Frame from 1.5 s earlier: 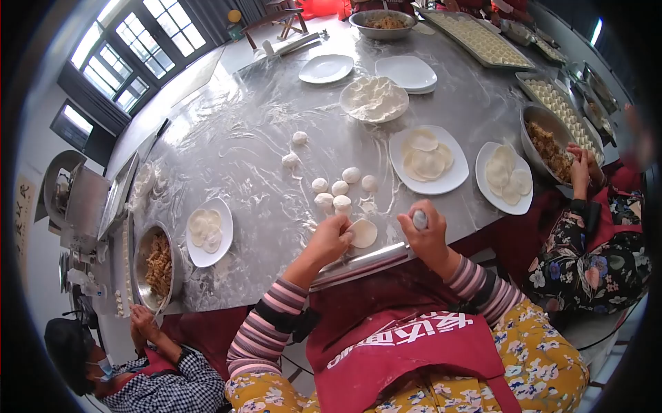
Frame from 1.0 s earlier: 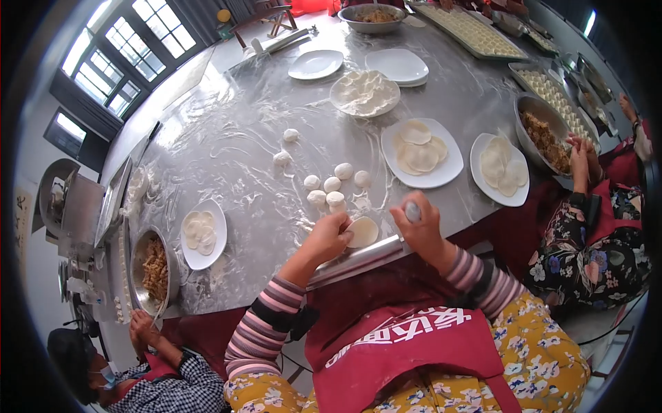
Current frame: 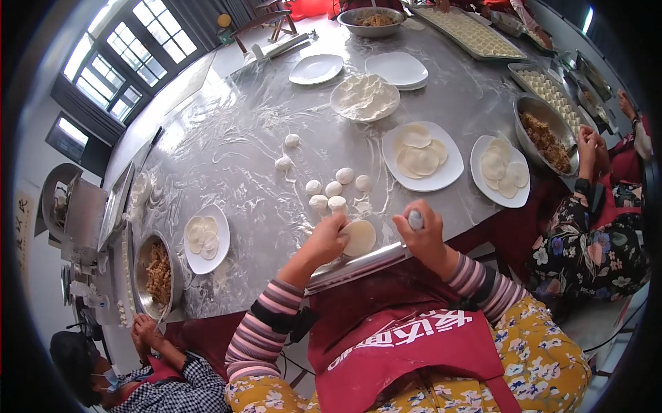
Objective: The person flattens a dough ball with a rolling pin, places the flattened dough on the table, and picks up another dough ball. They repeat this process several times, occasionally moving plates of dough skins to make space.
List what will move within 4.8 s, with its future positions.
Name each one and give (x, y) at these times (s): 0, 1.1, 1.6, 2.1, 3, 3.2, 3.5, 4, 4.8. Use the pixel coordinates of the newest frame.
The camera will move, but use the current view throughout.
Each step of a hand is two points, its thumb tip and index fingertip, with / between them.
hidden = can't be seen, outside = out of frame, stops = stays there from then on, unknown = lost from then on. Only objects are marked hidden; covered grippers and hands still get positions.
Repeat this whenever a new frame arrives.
steel rolling pin with upright handle: (366, 263) (375, 258) (357, 248) (361, 258) (364, 259) (355, 241) (365, 257) (363, 258) (360, 245)
white dough piece: (358, 237) (392, 153) stops
white dough piece: (344, 176) (353, 175) (352, 233) (356, 236) (359, 236) (362, 224) (363, 234) (362, 235) (361, 226)
left hand: (349, 233)/(348, 231) (353, 178)/(343, 170) (350, 228)/(347, 226) (352, 225)/(348, 225) (349, 233)/(344, 234) (353, 227)/(349, 228) (352, 234)/(348, 234) (356, 235)/(352, 234) (353, 225)/(351, 223)
right hand: (391, 212)/(404, 207) (393, 222)/(406, 215) (379, 197)/(392, 193) (386, 201)/(398, 198) (385, 202)/(397, 196) (375, 187)/(386, 181) (389, 207)/(401, 201) (388, 204)/(399, 199) (379, 193)/(391, 189)

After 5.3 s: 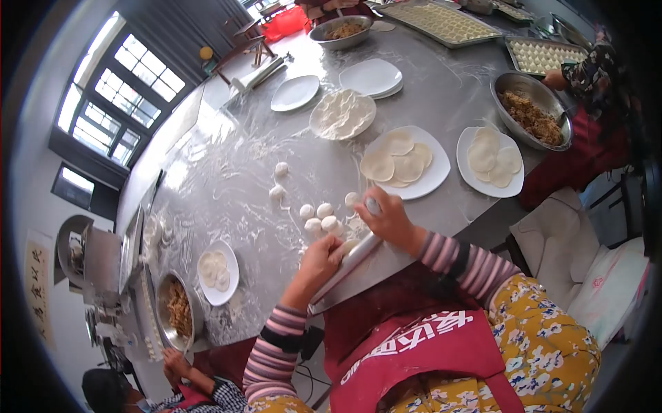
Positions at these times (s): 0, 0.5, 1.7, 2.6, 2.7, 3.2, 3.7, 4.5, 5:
steel rolling pin with upright handle: (351, 262) (368, 271) (349, 263) (350, 258) (347, 256) (350, 258) (349, 257) (353, 259) (366, 271)
white dough piece: (344, 249) (402, 170) stops
white dough piece: (352, 199) (352, 187) (357, 244) (358, 240) (356, 236) (358, 238) (358, 233) (357, 246) (364, 253)
left hand: (341, 249)/(339, 249) (360, 188)/(353, 180) (350, 244)/(345, 242) (352, 244)/(347, 244) (352, 238)/(347, 237) (350, 240)/(347, 241) (351, 237)/(349, 238) (351, 248)/(349, 247) (362, 237)/(355, 233)
right hand: (358, 209)/(368, 200) (381, 239)/(391, 229) (359, 208)/(368, 202) (358, 207)/(368, 199) (351, 201)/(361, 194) (357, 206)/(367, 199) (360, 209)/(370, 202) (359, 209)/(369, 202) (380, 236)/(390, 226)

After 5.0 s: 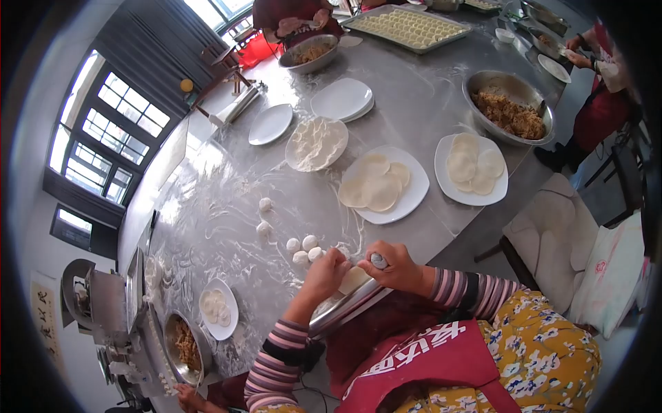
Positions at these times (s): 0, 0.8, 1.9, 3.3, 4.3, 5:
steel rolling pin with upright handle: (351, 301) (351, 307) (345, 307) (343, 301) (337, 289) (347, 306)
white dough piece: (353, 280) (361, 189) (409, 184) stops
white dough piece: (316, 254) (316, 254) (340, 282) (353, 277) (345, 264) (350, 280)
left hand: (347, 266)/(341, 262) (332, 200)/(335, 194) (335, 280)/(333, 279) (338, 277)/(337, 276) (340, 270)/(338, 269) (337, 276)/(336, 275)
right hand: (361, 266)/(369, 256) (369, 278)/(379, 270) (355, 260)/(364, 254) (349, 249)/(359, 243) (335, 238)/(343, 231) (358, 258)/(368, 253)

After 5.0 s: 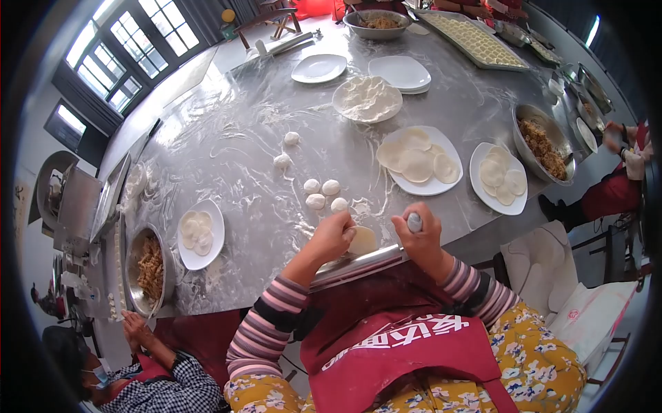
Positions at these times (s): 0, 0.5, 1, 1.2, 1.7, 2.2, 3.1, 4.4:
steel rolling pin with upright handle: (365, 262) (365, 266) (364, 264) (354, 243) (373, 260) (358, 265) (356, 261) (367, 261)
white dough piece: (361, 241) (359, 242) (353, 245) (347, 232) (391, 180) (404, 158) stops
white dough piece: (292, 138) (292, 138) (292, 138) (292, 138) (292, 138) (292, 138) (339, 181) (354, 183)
left hand: (354, 230)/(351, 230) (353, 235)/(352, 232) (343, 230)/(342, 228) (346, 230)/(345, 227) (385, 169)/(383, 167) (264, 158)/(255, 151) (341, 205)/(335, 199) (353, 237)/(348, 231)
right hand: (392, 215)/(405, 212) (396, 224)/(409, 222) (392, 218)/(406, 214) (375, 190)/(387, 185) (394, 226)/(407, 219) (392, 226)/(406, 221) (394, 217)/(406, 215) (383, 205)/(398, 197)

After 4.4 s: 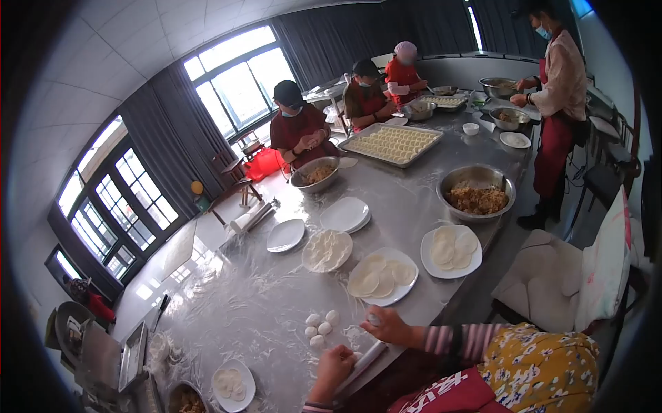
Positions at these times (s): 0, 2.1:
steel rolling pin with upright handle: (364, 363) (358, 348)
right hand: (359, 323)/(366, 313) (350, 321)/(341, 311)

